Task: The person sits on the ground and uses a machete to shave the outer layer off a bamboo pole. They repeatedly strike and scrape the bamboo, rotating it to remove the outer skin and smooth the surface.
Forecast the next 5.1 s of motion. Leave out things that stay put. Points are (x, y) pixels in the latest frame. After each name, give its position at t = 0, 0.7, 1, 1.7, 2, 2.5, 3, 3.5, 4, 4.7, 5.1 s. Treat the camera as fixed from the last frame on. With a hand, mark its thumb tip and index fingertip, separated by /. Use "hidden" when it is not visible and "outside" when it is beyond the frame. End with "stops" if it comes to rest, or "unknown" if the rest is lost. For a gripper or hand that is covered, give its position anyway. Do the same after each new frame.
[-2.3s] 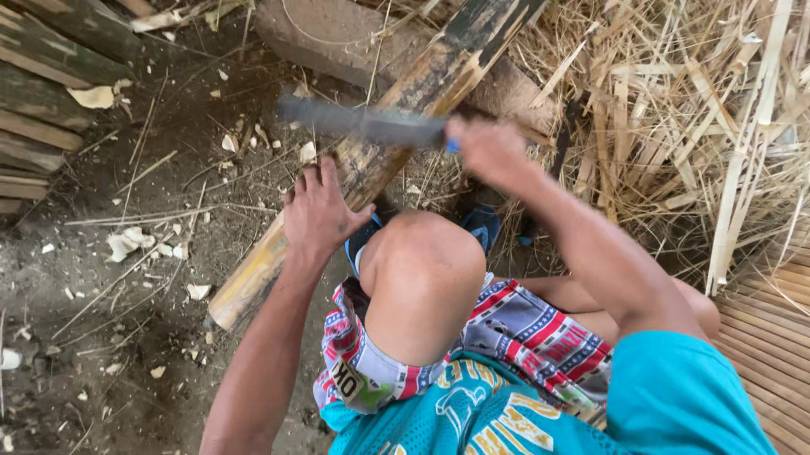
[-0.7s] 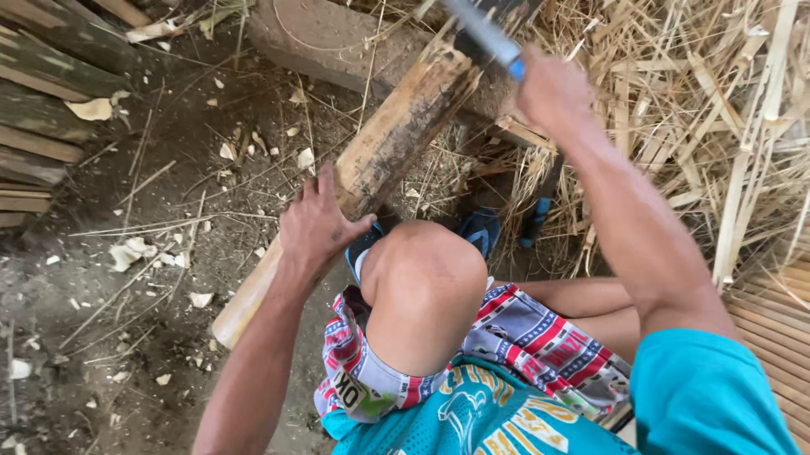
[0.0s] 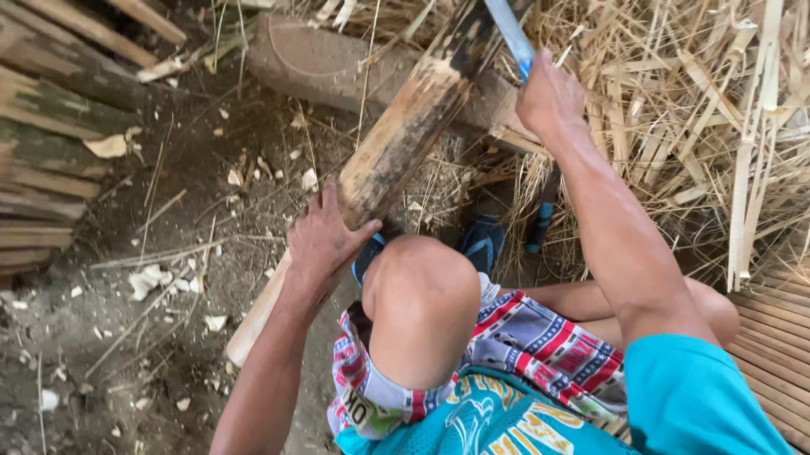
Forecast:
machete with blue handle: (509, 25) (472, 51) (456, 36) (414, 55) (352, 101) (352, 171) (437, 36) (444, 35) (579, 34) (394, 69) (446, 34)
thick bamboo pole: (408, 126) (432, 69) (378, 149) (337, 198) (338, 205) (338, 204) (345, 205) (343, 213) (331, 207) (334, 212) (338, 206)
left hand: (380, 227)/(327, 170) (432, 127)/(408, 40) (378, 201)/(337, 121) (352, 235)/(301, 168) (355, 238)/(303, 188) (352, 237)/(300, 190) (357, 242)/(302, 195) (367, 243)/(320, 184) (341, 246)/(304, 176) (351, 237)/(302, 184) (355, 235)/(303, 179)
right hand: (538, 80)/(540, 65) (497, 134)/(513, 117) (490, 131)/(507, 109) (462, 126)/(477, 99) (424, 152)/(428, 138) (426, 166)/(421, 153) (495, 90)/(495, 87) (498, 90)/(505, 90) (559, 96)/(583, 86) (453, 118)/(459, 104) (491, 94)/(493, 85)

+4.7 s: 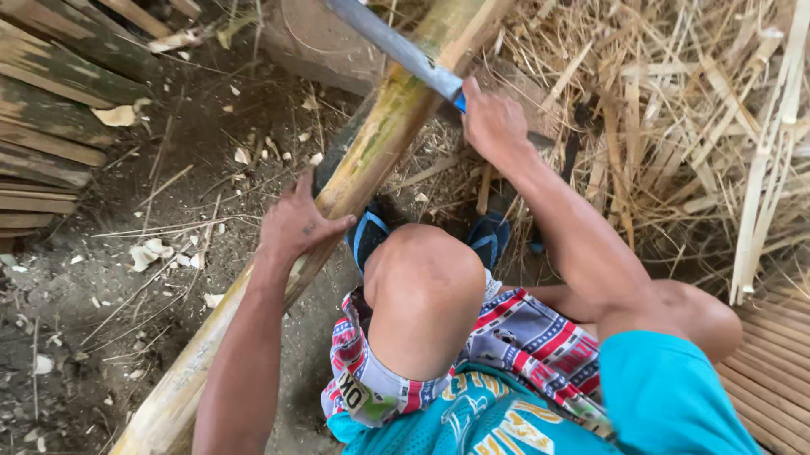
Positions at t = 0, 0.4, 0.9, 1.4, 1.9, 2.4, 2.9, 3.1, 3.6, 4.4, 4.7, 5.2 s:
machete with blue handle: (408, 54) (462, 21) (436, 32) (479, 25) (381, 92) (495, 19) (536, 29) (452, 40) (384, 87) (410, 48) (495, 15) (530, 12)
thick bamboo pole: (339, 196) (343, 190) (348, 191) (350, 185) (356, 185) (354, 184) (344, 185) (347, 182) stops
left hand: (355, 222)/(309, 166) (359, 220)/(310, 161) (365, 222)/(314, 164) (367, 223)/(315, 164) (369, 224)/(318, 166) (361, 235)/(323, 165) (349, 218)/(321, 156) (359, 221)/(314, 149) stops
right hand: (465, 107)/(471, 93) (504, 84)/(508, 76) (479, 87)/(482, 82) (516, 93)/(523, 80) (467, 129)/(459, 111) (531, 64)/(535, 66) (544, 99)/(554, 86) (492, 106)/(498, 99) (455, 139)/(455, 129) (461, 106)/(461, 103) (505, 82)/(512, 57) (520, 70)/(533, 57)

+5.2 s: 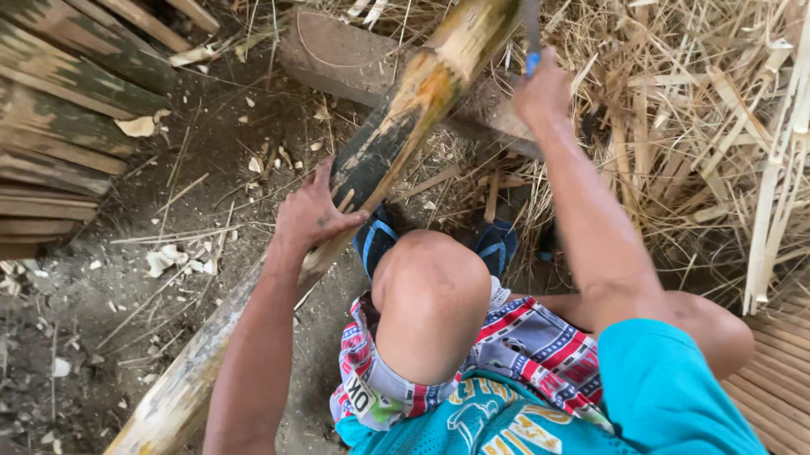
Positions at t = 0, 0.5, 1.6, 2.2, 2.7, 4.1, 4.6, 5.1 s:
machete with blue handle: (532, 25) (422, 54) (393, 113) (517, 27) (462, 62) (365, 123) (409, 67) (480, 34)
thick bamboo pole: (357, 183) (369, 177) (378, 176) (385, 180) (367, 191) (352, 180) stops
left hand: (364, 220)/(323, 155) (377, 229)/(339, 165) (382, 229)/(347, 171) (387, 235)/(354, 177) (356, 221)/(351, 180) (355, 216)/(320, 162) stops
right hand: (522, 80)/(534, 68) (487, 120)/(480, 116) (478, 148)/(475, 146) (536, 83)/(545, 74) (503, 137)/(516, 120) (453, 151)/(451, 145) (482, 112)/(483, 109) (498, 90)/(510, 66)

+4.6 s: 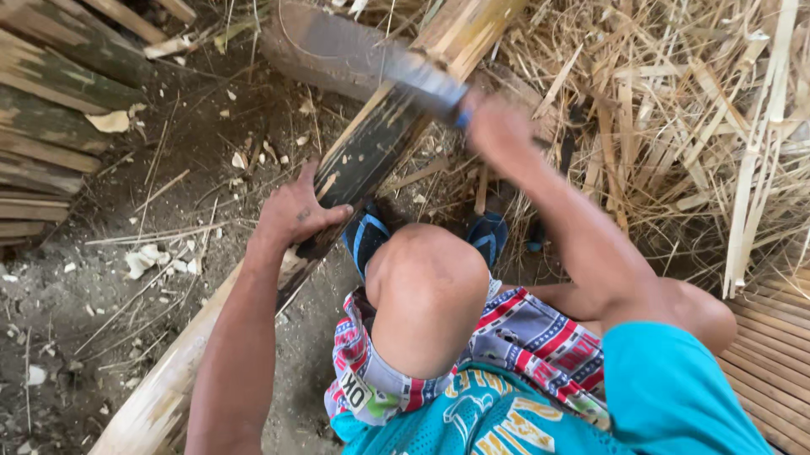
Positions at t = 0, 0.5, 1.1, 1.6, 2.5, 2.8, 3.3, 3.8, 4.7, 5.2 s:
machete with blue handle: (405, 71) (475, 39) (409, 72) (375, 150) (427, 52) (442, 55) (384, 91) (356, 145) (420, 26) (415, 43)
thick bamboo pole: (346, 179) (345, 181) (357, 190) (364, 188) (371, 193) (361, 193) (351, 185) (349, 179) stops
left hand: (347, 217)/(310, 162) (347, 217)/(313, 163) (370, 236)/(325, 171) (371, 234)/(325, 172) (372, 255)/(333, 184) (365, 233)/(331, 168) (362, 230)/(314, 171) (360, 225)/(309, 164) (358, 221)/(313, 166) (355, 218)/(312, 168)
right hand: (477, 115)/(478, 112) (493, 94)/(504, 70) (473, 133)/(470, 128) (468, 142)/(460, 143) (478, 126)/(482, 112) (478, 134)/(488, 117) (448, 155)/(450, 142) (444, 139)/(444, 138) (485, 87)/(485, 89) (462, 114)/(466, 112)

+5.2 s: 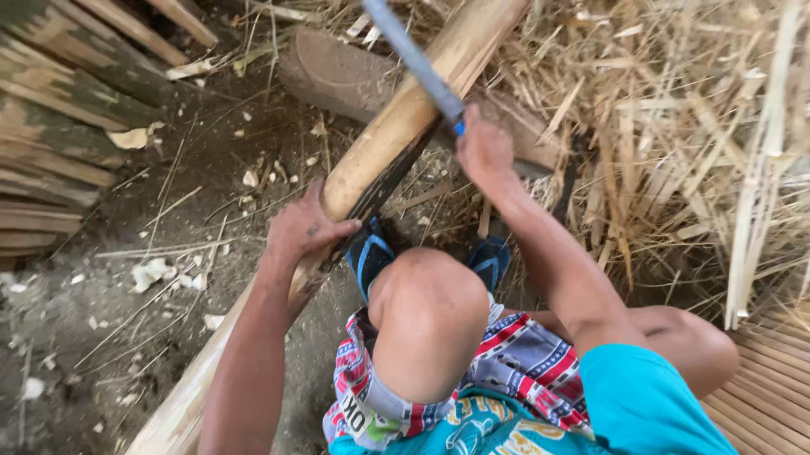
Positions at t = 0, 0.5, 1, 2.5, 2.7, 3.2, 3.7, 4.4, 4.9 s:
machete with blue handle: (418, 63) (392, 102) (456, 77) (447, 87) (420, 100) (386, 116) (373, 128) (485, 61) (391, 126)
thick bamboo pole: (353, 192) (349, 197) (357, 200) (368, 181) (365, 185) (361, 194) (356, 196) (365, 195) (369, 194)
left hand: (357, 232)/(316, 182) (354, 228)/(318, 184) (369, 242)/(322, 183) (354, 232)/(330, 182) (362, 242)/(324, 188) (365, 239)/(322, 181) (365, 235)/(324, 180) (372, 241)/(329, 183) (377, 241)/(331, 186)
right hand: (463, 132)/(466, 129) (463, 137)/(459, 146) (483, 147)/(495, 129) (489, 162)/(496, 146) (465, 173)/(474, 155) (457, 169)/(454, 153) (456, 177)/(456, 174) (508, 131)/(518, 121) (466, 172)/(463, 156)

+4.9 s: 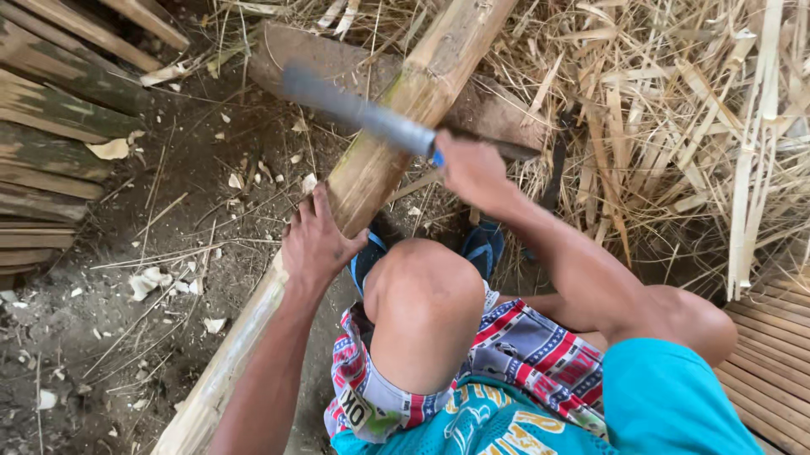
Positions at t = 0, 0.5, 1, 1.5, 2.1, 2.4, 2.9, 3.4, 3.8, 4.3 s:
machete with blue handle: (373, 119) (366, 124) (382, 131) (455, 50) (427, 43) (476, 11) (454, 58) (420, 84) (417, 79) (392, 92)
thick bamboo pole: (354, 190) (356, 191) (357, 194) (358, 188) (317, 190) (335, 160) (361, 184) (365, 186) (347, 196) (324, 205)
left hand: (365, 236)/(315, 183) (367, 238)/(318, 186) (370, 238)/(320, 189) (373, 241)/(323, 189) (401, 150)/(357, 87) (425, 121)/(384, 49) (404, 152)/(355, 82) (373, 231)/(329, 163) (358, 244)/(316, 179) (314, 278)/(281, 214)
right hand: (452, 161)/(448, 145) (452, 162)/(448, 154) (459, 144)/(460, 146) (490, 103)/(500, 88) (483, 112)/(486, 101) (513, 97)/(521, 87) (479, 139)/(498, 121) (453, 158)/(469, 137) (458, 157)/(475, 133) (444, 152)/(456, 125)

